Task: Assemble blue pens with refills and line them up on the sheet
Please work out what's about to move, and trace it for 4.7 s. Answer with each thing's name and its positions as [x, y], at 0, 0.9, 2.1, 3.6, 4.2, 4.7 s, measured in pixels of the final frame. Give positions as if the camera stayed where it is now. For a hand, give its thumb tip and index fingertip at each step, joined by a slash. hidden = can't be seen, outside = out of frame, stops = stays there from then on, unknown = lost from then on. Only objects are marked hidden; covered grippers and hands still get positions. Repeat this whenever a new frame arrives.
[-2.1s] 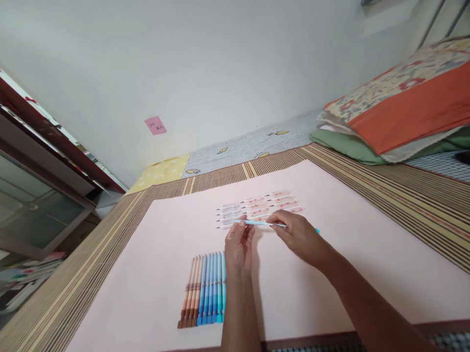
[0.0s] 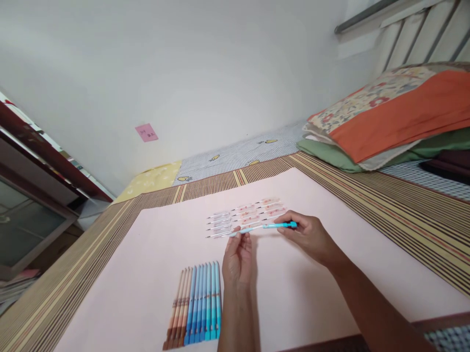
light blue pen barrel: [264, 227] [258, 238] [255, 238] [247, 237] [241, 243] [242, 246]
turquoise pen end cap: [292, 225] hidden hidden hidden [252, 257] [253, 259]
left hand: [240, 234]/[238, 228] [247, 230]/[247, 239] [248, 232]/[249, 232] [242, 234]/[244, 230] [233, 232]/[234, 228] [228, 230]/[230, 231]
right hand: [279, 228]/[277, 225] [264, 238]/[266, 243] [264, 239]/[273, 251] [252, 240]/[258, 254] [252, 261]/[245, 249] [254, 266]/[247, 251]

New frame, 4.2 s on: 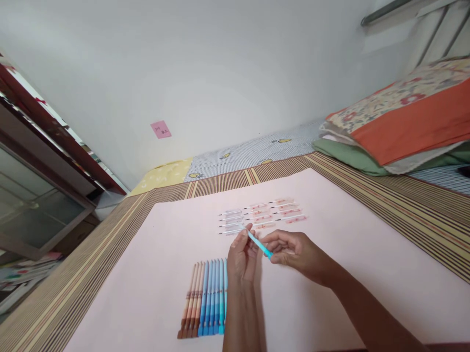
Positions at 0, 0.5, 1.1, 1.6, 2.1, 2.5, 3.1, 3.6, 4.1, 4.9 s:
light blue pen barrel: [256, 241] [257, 244] [256, 247] [255, 251] [253, 253] [251, 251] [240, 293] stops
turquoise pen end cap: [269, 255] [270, 258] [268, 261] [263, 266] [262, 270] [259, 275] [244, 330] stops
left hand: [247, 229]/[248, 226] [243, 227]/[244, 228] [246, 228]/[247, 232] [243, 227]/[244, 231] [242, 227]/[244, 232] [225, 226]/[229, 228] [150, 255]/[150, 251] [156, 253]/[154, 251] [160, 251]/[158, 248] [160, 250]/[158, 249]
right hand: [269, 259]/[261, 247] [271, 264]/[263, 249] [270, 266]/[262, 255] [273, 272]/[272, 264] [268, 271]/[266, 269] [267, 279]/[264, 276] [250, 335]/[246, 335] [247, 333]/[243, 332] stops

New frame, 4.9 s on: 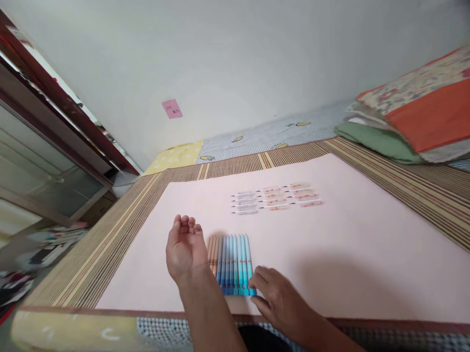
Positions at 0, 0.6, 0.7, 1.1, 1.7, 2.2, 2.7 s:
light blue pen barrel: [249, 264] [250, 263] [250, 263] [255, 250] [253, 254] [248, 263] [248, 263]
turquoise pen end cap: [253, 292] [253, 292] [254, 292] [257, 282] [255, 287] [251, 293] [251, 294]
left hand: [180, 220]/[178, 219] [182, 219]/[181, 217] [185, 217]/[185, 216] [248, 218]/[242, 221] [254, 225]/[249, 229] [201, 208]/[204, 209] [201, 208]/[203, 209]
right hand: [258, 297]/[250, 294] [258, 295]/[252, 295] [260, 293]/[252, 294] [264, 282]/[258, 287] [261, 287]/[255, 293] [256, 295]/[251, 298] [254, 297]/[250, 298]

